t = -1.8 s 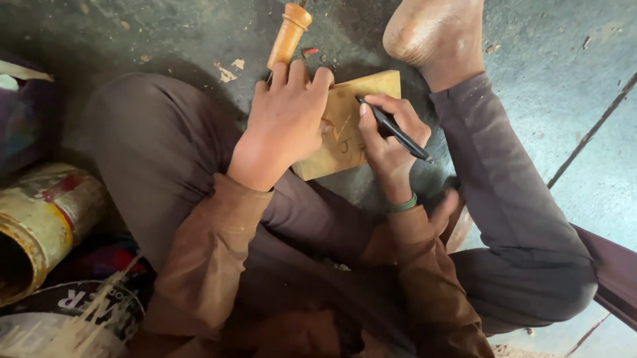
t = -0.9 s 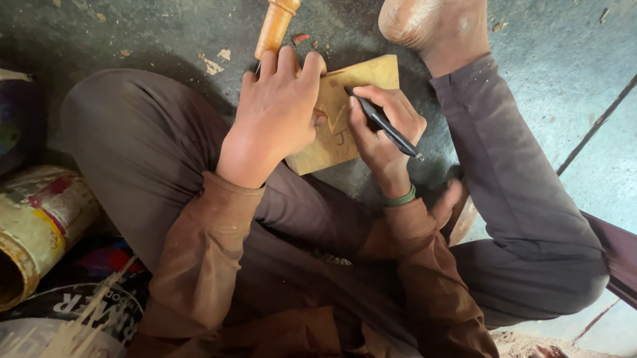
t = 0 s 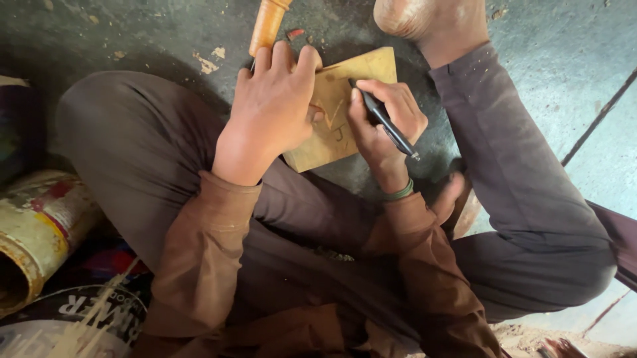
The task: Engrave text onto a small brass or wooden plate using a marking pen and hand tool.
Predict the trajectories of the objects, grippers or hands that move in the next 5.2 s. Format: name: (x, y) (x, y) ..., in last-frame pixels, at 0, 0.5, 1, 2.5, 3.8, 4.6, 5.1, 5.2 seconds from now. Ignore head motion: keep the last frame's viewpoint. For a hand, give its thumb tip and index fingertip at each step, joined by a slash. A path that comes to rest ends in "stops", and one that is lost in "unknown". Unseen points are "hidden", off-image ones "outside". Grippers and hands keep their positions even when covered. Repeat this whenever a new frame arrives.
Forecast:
black pen: (383, 119) (383, 123) (381, 121) (402, 111) (402, 120) (397, 136) stops
right hand: (353, 91)/(361, 82) (353, 94)/(361, 87) (353, 96)/(360, 87) (372, 90)/(376, 85) (372, 100)/(373, 94) (369, 116)/(376, 108) stops

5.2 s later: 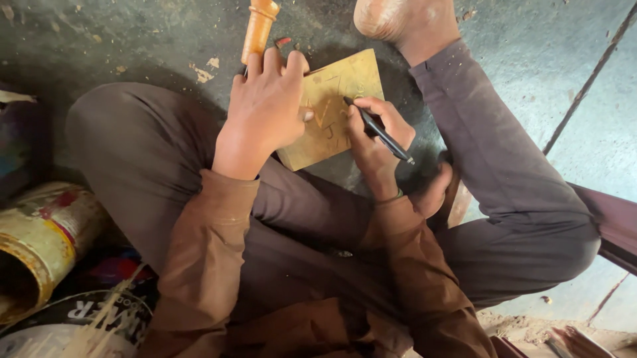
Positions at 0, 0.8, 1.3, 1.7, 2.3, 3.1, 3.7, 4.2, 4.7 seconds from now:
black pen: (378, 130) (375, 132) (380, 133) (379, 131) (390, 128) (371, 117) stops
right hand: (351, 108)/(359, 101) (353, 107)/(361, 102) (360, 104)/(369, 100) (355, 105)/(363, 100) (361, 105)/(367, 99) (343, 103)/(347, 92) stops

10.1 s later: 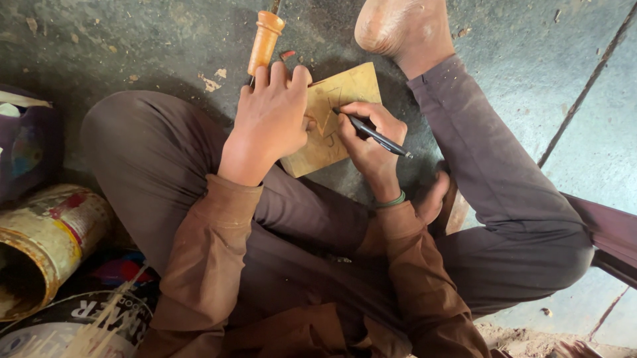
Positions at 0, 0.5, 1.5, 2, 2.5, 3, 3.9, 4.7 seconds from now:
black pen: (372, 133) (372, 134) (380, 129) (382, 128) (386, 123) (381, 125) (373, 130) (393, 121)
right hand: (345, 116)/(348, 107) (344, 116)/(349, 108) (353, 107)/(358, 101) (353, 107)/(358, 102) (360, 99)/(364, 94) (353, 106)/(358, 101) (344, 111)/(350, 102) (365, 102)/(370, 98)

